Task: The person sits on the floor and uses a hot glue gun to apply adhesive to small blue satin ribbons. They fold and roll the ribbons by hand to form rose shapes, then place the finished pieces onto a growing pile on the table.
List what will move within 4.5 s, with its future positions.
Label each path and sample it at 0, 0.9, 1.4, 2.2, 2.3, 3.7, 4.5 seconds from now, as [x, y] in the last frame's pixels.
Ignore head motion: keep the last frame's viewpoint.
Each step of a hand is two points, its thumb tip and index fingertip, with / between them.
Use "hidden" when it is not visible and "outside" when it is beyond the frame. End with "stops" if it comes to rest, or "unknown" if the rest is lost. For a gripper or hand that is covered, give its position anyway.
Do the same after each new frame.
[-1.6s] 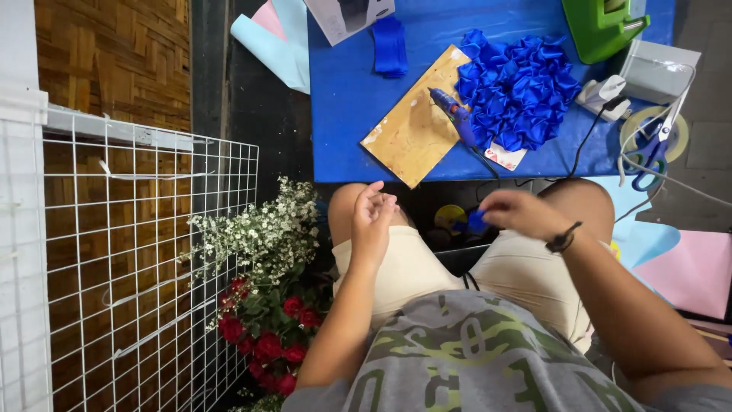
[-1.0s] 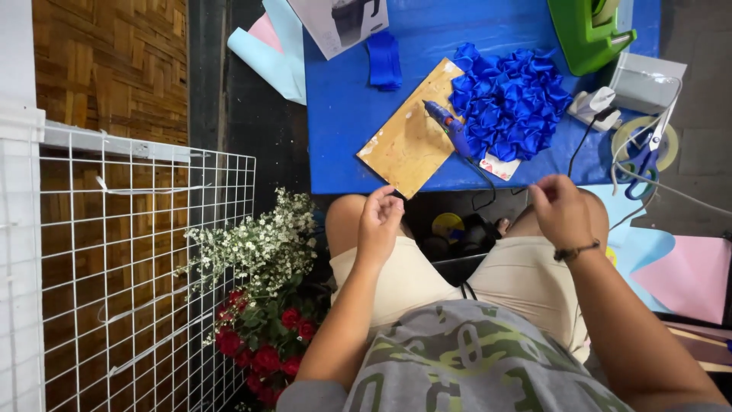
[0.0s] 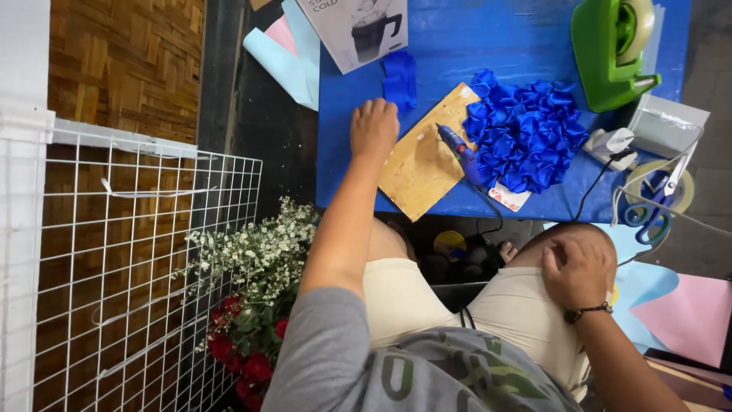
blue hot glue gun: [461, 151] [452, 147] [444, 162] [447, 157] [447, 158] [477, 159] [453, 146]
blue satin ribbon piece: [395, 89] [412, 170] [414, 167] [415, 167] [415, 168] [416, 169] [404, 188]
left hand: [391, 114]/[390, 116] [412, 185]/[411, 166] [417, 182]/[414, 164] [416, 183]/[413, 164] [415, 183]/[414, 163] [410, 170]/[408, 148] [405, 167]/[413, 159]
right hand: [548, 251]/[553, 241] [451, 169]/[460, 149] [432, 182]/[450, 173] [432, 175]/[452, 168] [433, 177]/[453, 170] [463, 182]/[473, 186] [464, 167]/[469, 121]

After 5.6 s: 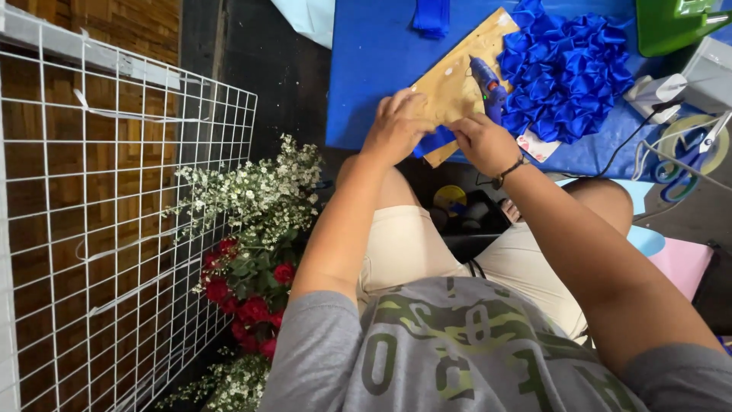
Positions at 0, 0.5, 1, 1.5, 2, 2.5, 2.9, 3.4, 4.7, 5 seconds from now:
blue satin ribbon piece: [435, 140] [432, 145] [432, 144] [435, 144] [439, 144] [441, 142] [440, 142] [466, 123] [480, 119] [480, 117]
left hand: [429, 132]/[432, 131] [428, 138]/[430, 135] [429, 137]/[431, 135] [424, 139]/[436, 139] [419, 133]/[431, 133] [425, 133]/[430, 123] [441, 126]/[437, 126] [461, 130]/[452, 98] [483, 137]/[461, 102] [483, 134]/[458, 101]
right hand: [455, 134]/[452, 128] [453, 141]/[456, 142] [456, 143]/[453, 143] [460, 146]/[450, 143] [466, 142]/[459, 138] [463, 143]/[457, 143] [497, 145]/[484, 129] [491, 147]/[482, 145] [508, 124]/[509, 111] [509, 121]/[511, 109]

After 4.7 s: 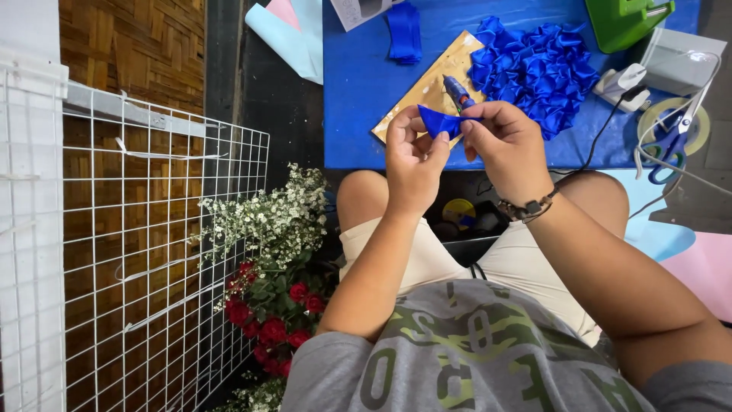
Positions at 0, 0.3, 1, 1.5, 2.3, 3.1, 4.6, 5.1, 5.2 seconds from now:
blue satin ribbon piece: [440, 122] [440, 121] [431, 112] [444, 117] [454, 112] [461, 114] [451, 127] stops
left hand: [445, 137]/[421, 110] [444, 134]/[418, 110] [439, 125]/[413, 86] [448, 132]/[428, 86] [453, 130]/[425, 86] [455, 130]/[426, 84] [464, 140]/[442, 95] [460, 142]/[440, 95] [457, 144]/[441, 95]
right hand: [466, 124]/[465, 113] [465, 121]/[465, 110] [478, 127]/[479, 98] [473, 138]/[464, 137] [469, 127]/[476, 125] [468, 128]/[476, 127] [479, 119]/[470, 118] [490, 116]/[472, 126] [523, 116]/[492, 115]

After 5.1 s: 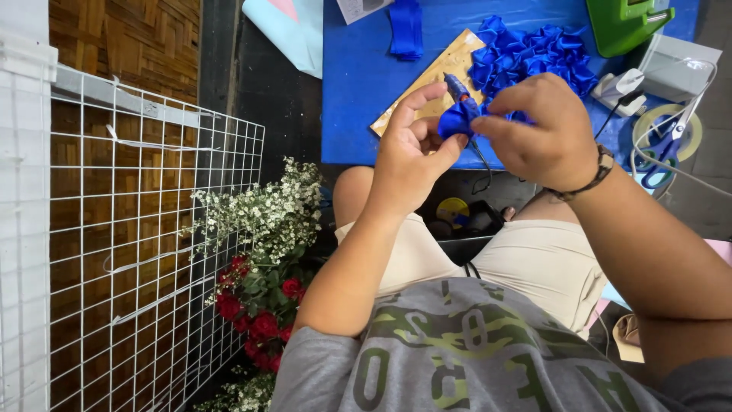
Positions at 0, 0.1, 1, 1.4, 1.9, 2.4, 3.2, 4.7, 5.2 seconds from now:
blue satin ribbon piece: [455, 121] [454, 125] [466, 120] [471, 123] [472, 121] [473, 120] [471, 121] hidden hidden
left hand: [465, 139]/[447, 90] [462, 140]/[448, 91] [462, 139]/[447, 98] [465, 144]/[451, 101] [468, 141]/[451, 96] [466, 138]/[450, 94] [464, 140]/[447, 97] [398, 161]/[394, 143] [395, 78]/[397, 64]
right hand: [496, 114]/[478, 123] [529, 114]/[498, 112] [484, 129]/[480, 132] [484, 137]/[485, 139] [480, 133]/[478, 136] [482, 136]/[479, 137] [498, 117]/[483, 120] [530, 142]/[528, 131] [503, 204]/[496, 204]

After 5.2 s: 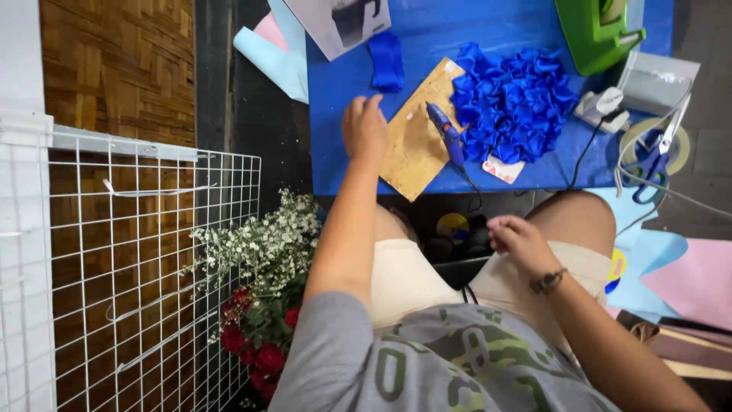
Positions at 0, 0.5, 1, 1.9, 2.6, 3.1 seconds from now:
blue hot glue gun: [447, 133] [447, 133] [441, 129] [466, 142] [427, 151] [426, 149]
blue satin ribbon piece: hidden hidden [384, 67] [396, 132] [409, 152] [408, 153]
left hand: [379, 110]/[379, 98] [380, 94]/[376, 96] [378, 93]/[379, 95] [396, 155]/[395, 152] [414, 170]/[412, 153] [411, 170]/[412, 155]
right hand: [495, 226]/[488, 226] [507, 226]/[501, 224] [441, 159]/[457, 138] [459, 159]/[463, 160] [434, 164]/[448, 155] [439, 158]/[449, 158]

